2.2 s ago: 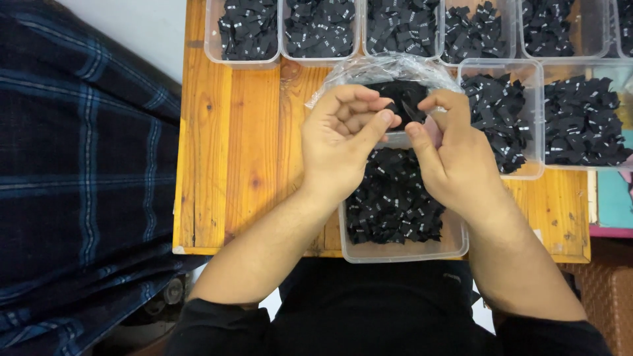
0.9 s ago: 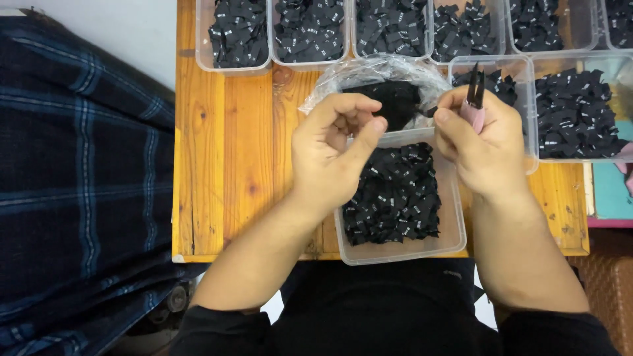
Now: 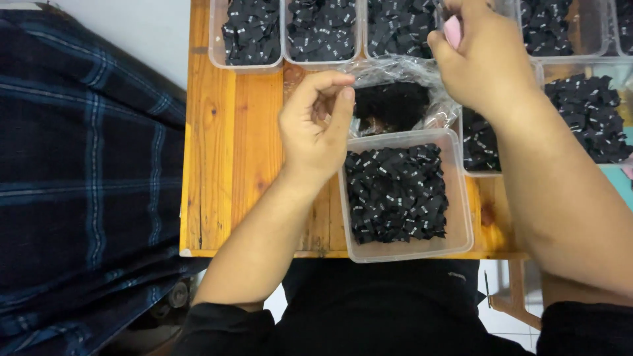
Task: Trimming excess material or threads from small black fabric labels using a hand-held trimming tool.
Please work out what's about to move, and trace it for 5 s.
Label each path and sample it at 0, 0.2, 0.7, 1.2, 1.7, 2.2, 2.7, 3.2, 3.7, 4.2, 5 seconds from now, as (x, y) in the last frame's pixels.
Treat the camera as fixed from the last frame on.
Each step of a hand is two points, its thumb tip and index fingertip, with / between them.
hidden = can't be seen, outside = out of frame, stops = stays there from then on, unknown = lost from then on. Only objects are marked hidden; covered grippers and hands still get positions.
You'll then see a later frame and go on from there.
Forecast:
pink-handled thread snips: (451, 28) (451, 69) (417, 156) (393, 185) (389, 192) (384, 187) (432, 142) (438, 146) (435, 186) (416, 171) (446, 166)
small bunch of black fabric labels: hidden hidden hidden hidden hidden hidden (395, 155) (395, 158) (378, 139) (377, 135) (399, 163)
left hand: (346, 91)/(350, 82) (344, 91)/(348, 81) (352, 150)/(352, 142) (366, 136)/(359, 126) (356, 119)/(351, 116) (354, 118)/(351, 113) (384, 151)/(395, 130) (396, 169)/(412, 153) (380, 145)/(384, 139) (372, 134)/(373, 127) (399, 176)/(404, 159)
right hand: (436, 34)/(444, 15) (426, 69)/(433, 73) (425, 161)/(434, 165) (407, 179)/(414, 189) (401, 183)/(405, 191) (395, 183)/(385, 183) (401, 160)/(407, 159) (406, 164)/(410, 161) (415, 194)/(405, 201) (399, 179)/(387, 187) (414, 179)/(412, 175)

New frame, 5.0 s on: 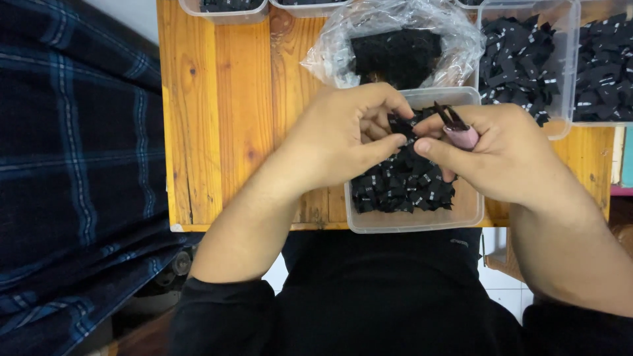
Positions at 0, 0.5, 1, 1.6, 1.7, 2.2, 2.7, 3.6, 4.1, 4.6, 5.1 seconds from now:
pink-handled thread snips: (457, 129) (441, 139) (448, 134) (451, 143) (456, 143) (491, 99) (464, 28) (448, 142) (474, 120) (481, 121) (479, 119)
small bunch of black fabric labels: (404, 127) (404, 140) (404, 138) (407, 141) (405, 141) (399, 139) (396, 136) (399, 136) hidden hidden hidden
left hand: (403, 142)/(409, 122) (395, 141)/(409, 129) (391, 137)/(430, 131) (404, 142)/(416, 139) (399, 143)/(413, 138) (398, 149)/(415, 143) (392, 146)/(419, 120) (395, 152)/(437, 97) (391, 158)/(434, 106) (401, 152)/(444, 119) (411, 136)/(436, 123)
right hand: (419, 144)/(417, 140) (412, 156)/(437, 168) (415, 149)/(419, 142) (401, 166)/(419, 141) (410, 160)/(419, 142) (453, 114)/(438, 120) (448, 46)/(442, 58) (413, 154)/(412, 140) (436, 134)/(441, 141) (440, 131)/(445, 134) (439, 128)/(441, 135)

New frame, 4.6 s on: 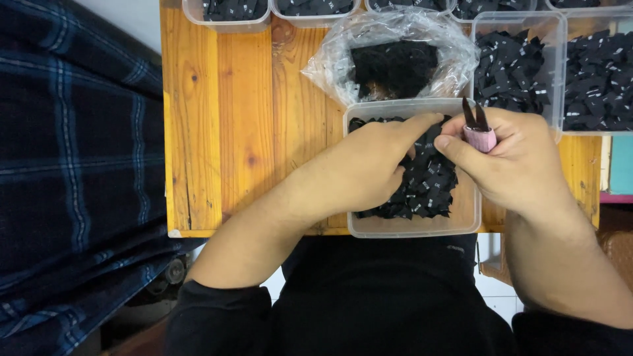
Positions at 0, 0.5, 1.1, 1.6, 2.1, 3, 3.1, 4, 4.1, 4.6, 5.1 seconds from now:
pink-handled thread snips: (478, 130) (477, 128) (479, 101) (456, 87) (454, 59) (438, 93) (437, 92) (436, 95) stops
small black fabric label: hidden hidden (409, 99) (403, 75) (438, 50) (421, 83) stops
left hand: (401, 159)/(443, 128) (412, 144)/(436, 131) (411, 94)/(410, 95) (398, 74)/(407, 70) (431, 60)/(434, 48) (419, 84)/(420, 86) (418, 86)/(420, 85) (419, 91)/(421, 88) stops
right hand: (439, 139)/(443, 142) (438, 137)/(440, 143) (447, 108)/(442, 94) (451, 100)/(437, 92) (460, 76)/(437, 73) (441, 100)/(432, 93) (440, 101)/(432, 93) (440, 106)/(438, 106) stops

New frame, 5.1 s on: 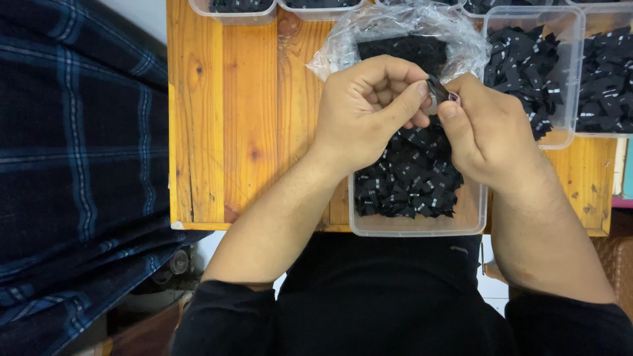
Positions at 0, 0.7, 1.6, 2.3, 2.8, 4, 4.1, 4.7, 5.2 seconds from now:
left hand: (426, 87)/(428, 87) (425, 87)/(428, 89) (427, 90)/(427, 91) (424, 85)/(424, 87) (423, 78)/(424, 73) (423, 84)/(422, 84) stops
right hand: (449, 104)/(446, 104) (447, 105)/(449, 108) (446, 103)/(451, 111) (444, 93)/(456, 116) (449, 94)/(449, 105) (447, 101)/(449, 107) (446, 100)/(449, 109) (448, 101)/(449, 106) (448, 102)/(452, 111)

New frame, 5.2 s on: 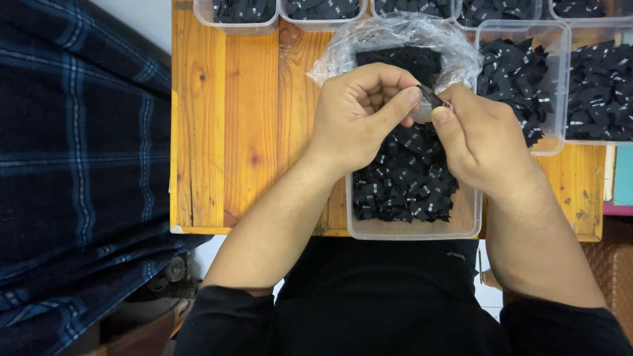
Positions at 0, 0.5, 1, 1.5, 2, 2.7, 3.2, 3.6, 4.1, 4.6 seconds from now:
pink-handled thread snips: (436, 100) (438, 99) (436, 99) (442, 93) (449, 89) (442, 97) stops
small black fabric label: (421, 88) (421, 88) (421, 89) (426, 87) (407, 81) (410, 81) (409, 80) (416, 82) stops
left hand: (419, 94)/(418, 92) (418, 93)/(417, 94) (418, 94)/(416, 93) (419, 93)/(420, 86) (408, 86)/(411, 63) (412, 84)/(416, 73) (414, 88)/(414, 66) (413, 86)/(415, 79) (415, 89)/(416, 83) (417, 90)/(418, 84)
right hand: (442, 110)/(446, 119) (445, 109)/(442, 111) (442, 109)/(447, 120) (450, 104)/(451, 114) (455, 100)/(450, 110) (444, 108)/(446, 109) stops

